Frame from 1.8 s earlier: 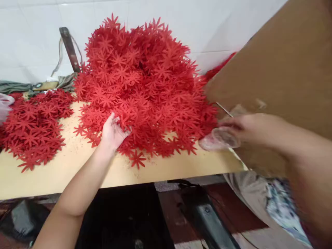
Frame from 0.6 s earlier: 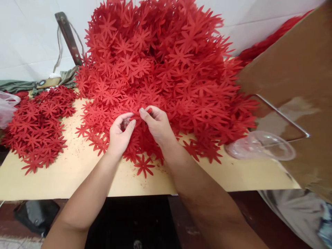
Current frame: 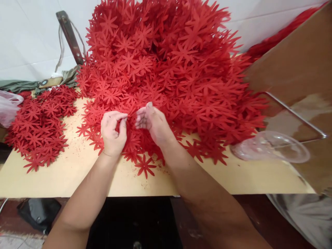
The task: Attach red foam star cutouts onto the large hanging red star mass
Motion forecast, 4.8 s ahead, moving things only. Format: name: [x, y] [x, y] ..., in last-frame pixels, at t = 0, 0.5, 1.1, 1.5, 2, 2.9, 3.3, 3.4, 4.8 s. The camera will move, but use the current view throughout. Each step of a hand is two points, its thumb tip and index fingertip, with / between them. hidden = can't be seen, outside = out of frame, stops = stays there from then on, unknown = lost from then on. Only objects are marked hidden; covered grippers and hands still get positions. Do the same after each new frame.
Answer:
stack of red foam star cutouts: [131, 116] [131, 117] [132, 117] [130, 118] [131, 118] [133, 115] [121, 118] [122, 118] [125, 115]
left hand: [125, 119]/[128, 117] [126, 118]/[127, 113] [134, 122]/[132, 112] [129, 120]/[129, 115] [126, 120]/[130, 114] [133, 118]/[130, 117] [113, 112]/[111, 116] [113, 113]/[110, 116] [121, 112]/[117, 121]
right hand: [147, 103]/[140, 114] [132, 114]/[138, 119] [133, 114]/[137, 117] [131, 116]/[137, 121] [130, 117]/[134, 117] [130, 122]/[128, 119] [130, 120]/[132, 119] [130, 119]/[131, 118] [144, 113]/[147, 108]

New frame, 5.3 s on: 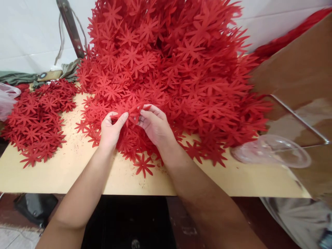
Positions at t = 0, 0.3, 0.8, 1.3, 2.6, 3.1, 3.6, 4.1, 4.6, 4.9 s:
left hand: [129, 113]/[120, 118] [129, 114]/[121, 116] [137, 118]/[131, 114] [125, 113]/[118, 114] [124, 113]/[119, 113] [132, 115]/[128, 114] [127, 113]/[124, 110] [131, 114]/[130, 109] [129, 115]/[126, 115] [134, 117]/[130, 111]
right hand: [139, 111]/[143, 110] [135, 114]/[141, 112] [136, 110]/[138, 116] [139, 109]/[138, 121] [159, 103]/[159, 102] [135, 111]/[136, 113] [133, 116]/[134, 108] [134, 115]/[134, 115] [132, 115]/[134, 109] [135, 112]/[137, 116]

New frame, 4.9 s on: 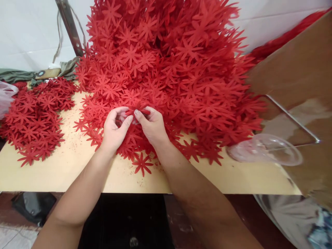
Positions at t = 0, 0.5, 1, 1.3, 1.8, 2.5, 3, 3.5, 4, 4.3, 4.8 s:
stack of red foam star cutouts: [132, 113] [127, 113] [119, 113] [124, 113] [126, 112] [129, 112] [120, 113] [128, 115] [131, 116] [128, 112] [129, 112]
left hand: [133, 116]/[129, 110] [127, 113]/[125, 113] [107, 112]/[102, 112] [118, 116]/[118, 118] [124, 112]/[119, 113] [127, 113]/[125, 110] [116, 107]/[110, 114] [130, 113]/[124, 118] [135, 115]/[126, 121] [128, 112]/[121, 115] [128, 113]/[124, 109]
right hand: [134, 111]/[135, 115] [131, 113]/[132, 122] [129, 114]/[133, 121] [137, 108]/[141, 121] [127, 116]/[132, 126] [133, 110]/[137, 122] [135, 110]/[136, 116] unknown

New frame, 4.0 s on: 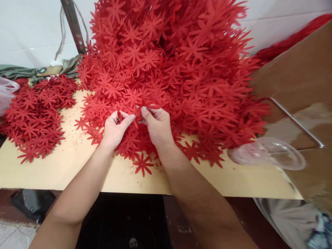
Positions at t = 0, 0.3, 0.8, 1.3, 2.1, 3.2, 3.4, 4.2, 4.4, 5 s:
stack of red foam star cutouts: [133, 116] [130, 111] [131, 111] [122, 109] [130, 115] [131, 113] [132, 113] [128, 111] [129, 111] [132, 114]
left hand: [137, 115]/[127, 120] [130, 111]/[123, 114] [130, 112]/[126, 108] [118, 106]/[115, 108] [132, 114]/[127, 122] [126, 113]/[125, 112] [126, 116]/[127, 111] [123, 109]/[115, 112] [125, 110]/[116, 112] [135, 113]/[128, 118]
right hand: [142, 105]/[142, 110] [151, 99]/[153, 107] [136, 109]/[138, 119] [142, 108]/[143, 105] [129, 119]/[129, 112] [150, 100]/[150, 110] [145, 103]/[149, 120] [142, 107]/[142, 106] [146, 106]/[145, 101] [132, 114]/[135, 116]

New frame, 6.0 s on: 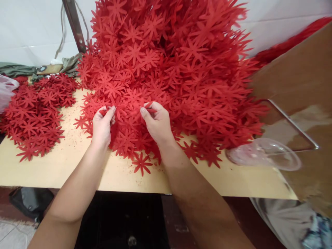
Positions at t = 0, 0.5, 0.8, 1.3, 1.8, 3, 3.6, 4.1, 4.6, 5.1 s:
stack of red foam star cutouts: [123, 110] [131, 113] [131, 113] [134, 114] [128, 111] [129, 110] [131, 113] [130, 111] [129, 115] [128, 115]
left hand: [120, 106]/[111, 112] [132, 113]/[124, 120] [132, 112]/[125, 120] [135, 114]/[127, 120] [125, 109]/[119, 108] [124, 107]/[117, 113] [131, 113]/[123, 115] [129, 113]/[129, 107] [132, 111]/[128, 121] [130, 112]/[125, 128]
right hand: [139, 108]/[141, 110] [130, 118]/[130, 116] [131, 115]/[131, 116] [156, 99]/[155, 103] [149, 103]/[157, 115] [146, 110]/[145, 102] [137, 110]/[137, 103] [143, 108]/[143, 99] [127, 117]/[128, 110] [127, 117]/[128, 110]

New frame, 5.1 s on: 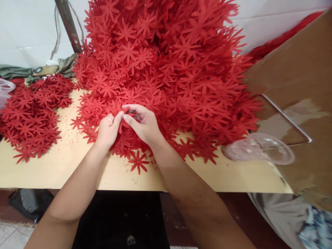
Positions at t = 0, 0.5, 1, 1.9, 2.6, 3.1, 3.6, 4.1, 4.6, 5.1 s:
stack of red foam star cutouts: [123, 114] [128, 112] [128, 112] [127, 110] [125, 115] [134, 102] [130, 109] [130, 112] [123, 108] [122, 111]
left hand: [125, 111]/[120, 127] [129, 114]/[123, 116] [129, 113]/[121, 116] [125, 111]/[119, 111] [124, 109]/[120, 116] [117, 109]/[112, 102] [126, 114]/[126, 106] [130, 115]/[129, 106] [120, 109]/[119, 110] [122, 108]/[117, 114]
right hand: [122, 116]/[123, 109] [128, 110]/[131, 107] [131, 111]/[130, 111] [133, 105]/[137, 110] [125, 114]/[126, 113] [141, 99]/[144, 107] [133, 106]/[133, 111] [130, 107]/[144, 121] [124, 115]/[126, 118] [122, 116]/[127, 120]

